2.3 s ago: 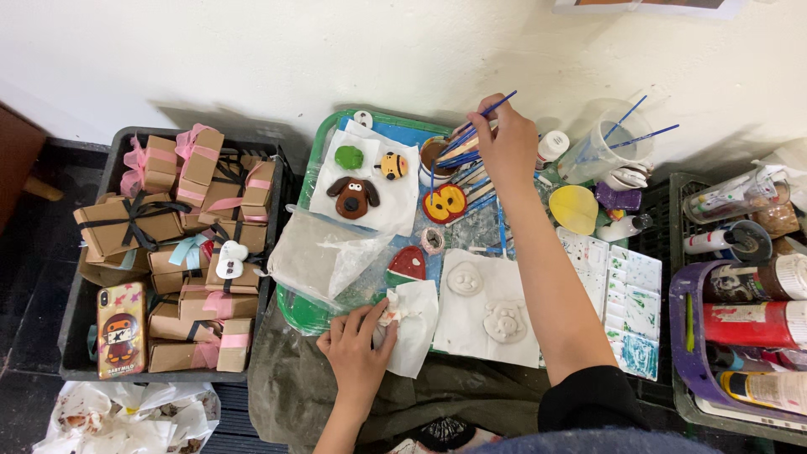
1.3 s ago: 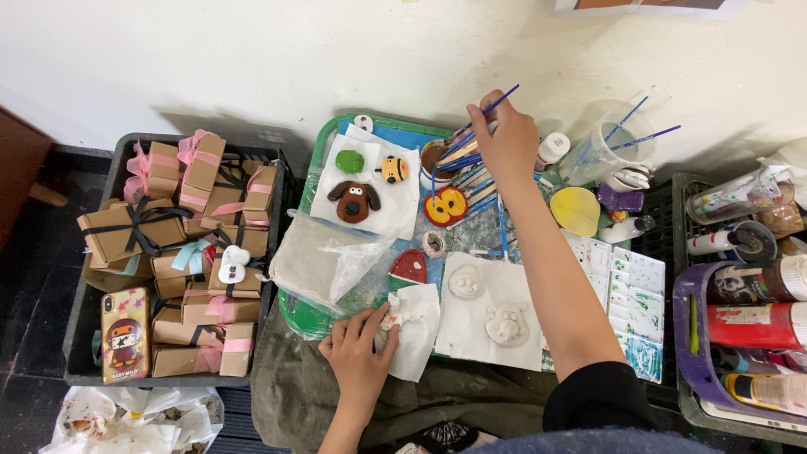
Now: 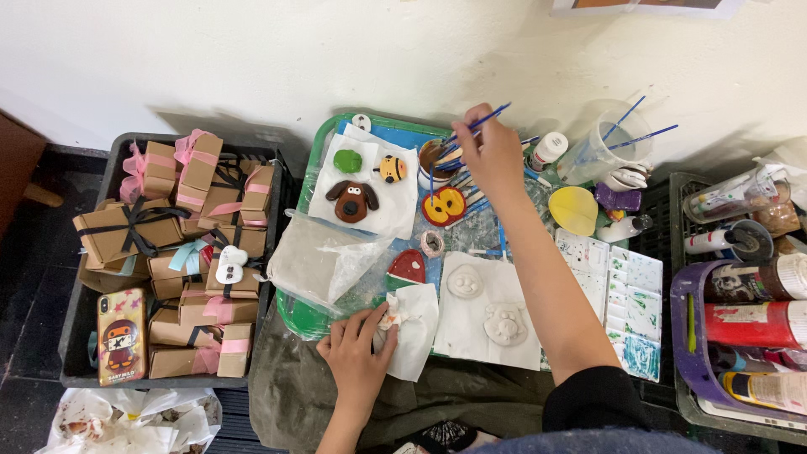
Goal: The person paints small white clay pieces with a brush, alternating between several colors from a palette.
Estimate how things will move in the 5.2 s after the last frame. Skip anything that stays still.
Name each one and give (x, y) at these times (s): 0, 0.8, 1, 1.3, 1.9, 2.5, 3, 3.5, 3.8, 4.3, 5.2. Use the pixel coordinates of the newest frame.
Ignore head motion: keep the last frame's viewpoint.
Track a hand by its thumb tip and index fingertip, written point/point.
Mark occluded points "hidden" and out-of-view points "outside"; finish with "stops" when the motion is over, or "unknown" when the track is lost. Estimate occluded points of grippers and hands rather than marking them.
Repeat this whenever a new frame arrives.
blue-handled paintbrush: (479, 122) (493, 117) (493, 118) (486, 120) (466, 137) (481, 120) (500, 140) (450, 333) (435, 327) (442, 308) (433, 324)
right hand: (455, 125)/(467, 128) (479, 119)/(486, 116) (480, 121)/(484, 116) (476, 124)/(481, 121) (458, 136)/(461, 133) (467, 120)/(480, 122) (480, 136)/(485, 137) (440, 333)/(442, 329) (431, 327)/(432, 325) (437, 304)/(441, 311) (433, 322)/(432, 321)

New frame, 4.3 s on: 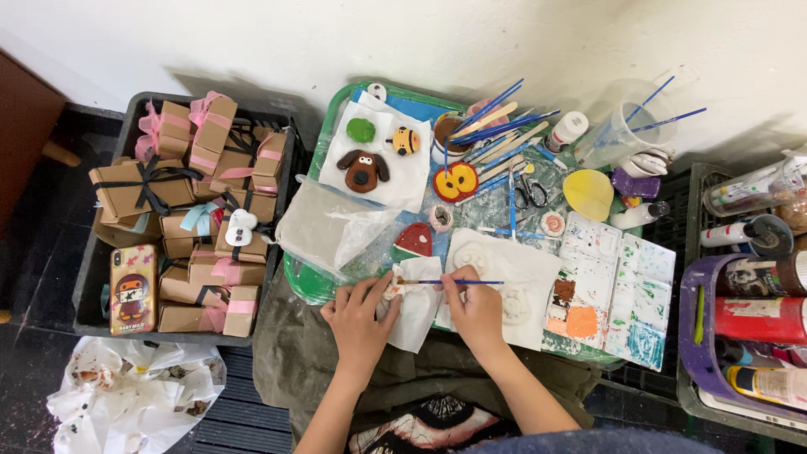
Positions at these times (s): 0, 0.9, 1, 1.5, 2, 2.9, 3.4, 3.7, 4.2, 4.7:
blue-handled paintbrush: (449, 282) (440, 298) (489, 263) (487, 114) (507, 93) (500, 95) (500, 102) (488, 104) (485, 106) (502, 94)
right hand: (444, 278)/(448, 286) (440, 296)/(438, 295) (465, 255)/(461, 259) (470, 108)/(477, 107) (495, 91)/(497, 95) (483, 94)/(493, 97) (483, 97)/(483, 99) (472, 102)/(475, 104) (474, 102)/(474, 100) (482, 91)/(489, 98)

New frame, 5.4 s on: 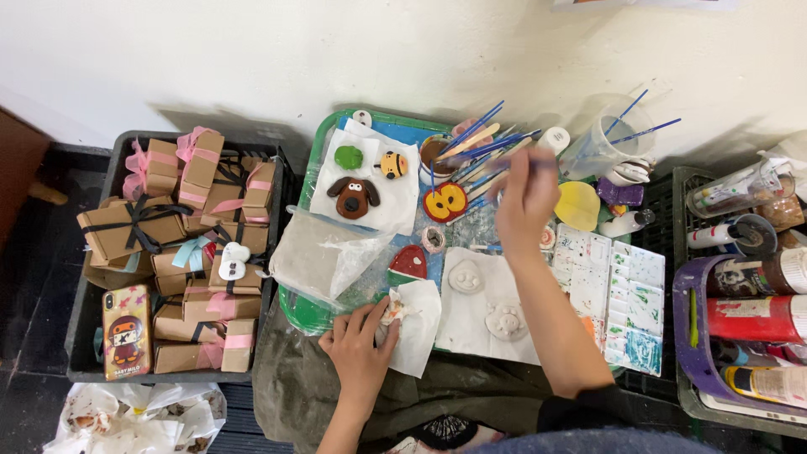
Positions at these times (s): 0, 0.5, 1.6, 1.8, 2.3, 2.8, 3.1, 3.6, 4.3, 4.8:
blue-handled paintbrush: (511, 161) (446, 300) (551, 312) (626, 344) (646, 361) (656, 382) (654, 387) (639, 384) (631, 378) (635, 384)
crumpled paint-stained tissue: (412, 323) (412, 326) (409, 316) (405, 314) (419, 311) (429, 311) stops
left hand: (395, 321)/(383, 301) (397, 321)/(386, 301) (390, 317)/(371, 297) (383, 317)/(380, 306) (404, 319)/(395, 300) (483, 329)/(486, 313) (485, 316)/(487, 305) stops
right hand: (519, 159)/(514, 162) (435, 301)/(435, 297) (543, 308)/(546, 308) (643, 338)/(634, 338) (630, 347)/(626, 344) (642, 364)/(631, 357) (636, 366)/(622, 360) (616, 365)/(600, 362) (615, 362)/(602, 362) (618, 367)/(607, 365)

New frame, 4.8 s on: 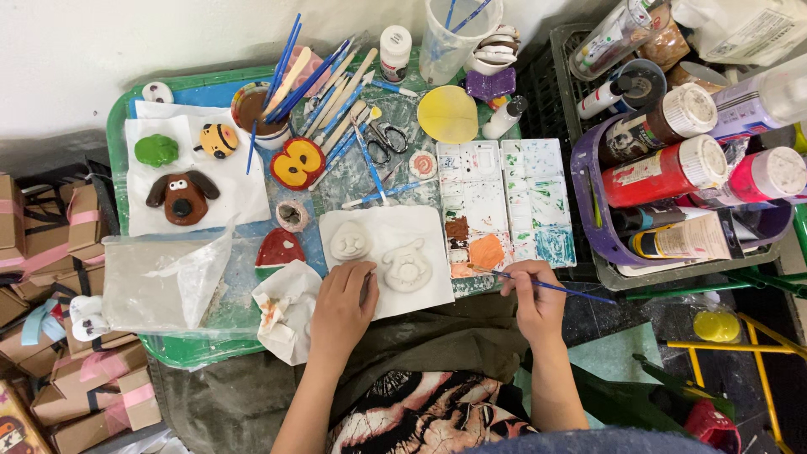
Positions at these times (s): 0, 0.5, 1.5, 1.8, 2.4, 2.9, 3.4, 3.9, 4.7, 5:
blue-handled paintbrush: (542, 284) (499, 265) (497, 256) (497, 257) (497, 260) (496, 260) (460, 272) (428, 286) stops
left hand: (372, 277)/(370, 266) (372, 279)/(367, 266) (403, 310)/(392, 303) (393, 310)/(384, 310) (394, 312)/(391, 305) (383, 315)/(376, 316) (381, 301)/(373, 284) (381, 295)/(379, 280) (409, 326)/(399, 301) (409, 331)/(401, 305)
right hand: (523, 273)/(515, 275) (484, 257)/(477, 257) (485, 248)/(478, 249) (485, 249)/(479, 248) (486, 252)/(478, 251) (483, 252)/(476, 253) (449, 280)/(453, 273) (405, 289)/(421, 283) (409, 283)/(422, 279) (411, 284)/(424, 280)

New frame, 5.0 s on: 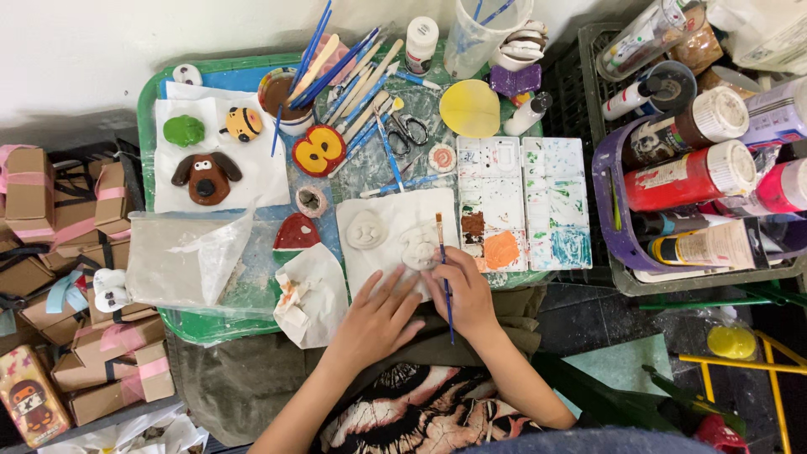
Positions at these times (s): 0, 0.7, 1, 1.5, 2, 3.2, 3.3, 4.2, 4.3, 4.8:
blue-handled paintbrush: (445, 276) (470, 282) (486, 282) (538, 267) (488, 248) (487, 241) (483, 240) (486, 241) (480, 244) (494, 244)
larger white clay piece: (421, 247) (423, 246) (423, 246) (432, 246) (416, 270) stops
left hand: (419, 321)/(413, 295) (422, 337)/(417, 325) (404, 278)/(402, 271) (441, 267)/(421, 213) (423, 298)/(406, 241) (395, 275)/(387, 281) stops
right hand: (424, 275)/(438, 271) (460, 266)/(461, 265) (472, 266)/(471, 261) (526, 256)/(511, 249) (475, 245)/(468, 245) (473, 237)/(465, 238) (471, 238)/(462, 239) (471, 241)/(463, 241) (468, 244)/(459, 244) (476, 243)/(467, 242)

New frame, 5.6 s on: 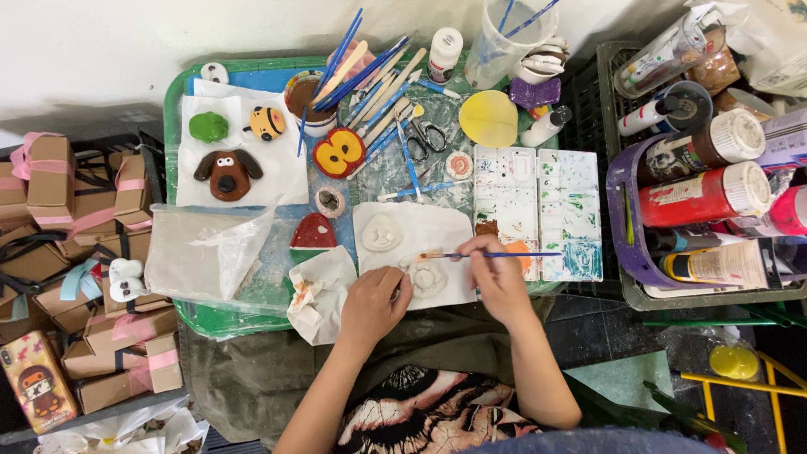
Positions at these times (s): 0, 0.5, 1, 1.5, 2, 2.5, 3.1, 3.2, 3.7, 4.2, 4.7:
blue-handled paintbrush: (488, 255) (482, 249) (485, 248) (509, 248) (509, 252) (471, 266) (386, 300) (367, 309) (360, 323) (355, 332) (484, 300)
crumpled paint-stained tissue: (320, 294) (320, 294) (320, 294) (320, 294) (320, 294) (320, 294) (334, 291) (333, 289) (316, 294) (314, 297) (289, 285)
left hand: (407, 278)/(400, 283) (406, 278)/(399, 283) (408, 279)/(400, 283) (407, 278)/(399, 283) (406, 281)/(400, 286) (287, 336)/(283, 346) (339, 332)/(336, 321) (333, 339)/(340, 318) (338, 339)/(332, 323) (332, 342)/(323, 341) (282, 295)/(272, 292)
right hand: (473, 254)/(465, 254) (466, 251)/(459, 251) (474, 247)/(466, 247) (492, 247)/(483, 248) (492, 253)/(483, 251) (476, 253)/(476, 261) (387, 283)/(390, 295) (368, 293)/(371, 306) (368, 304)/(367, 318) (360, 320)/(358, 332) (483, 297)/(474, 303)

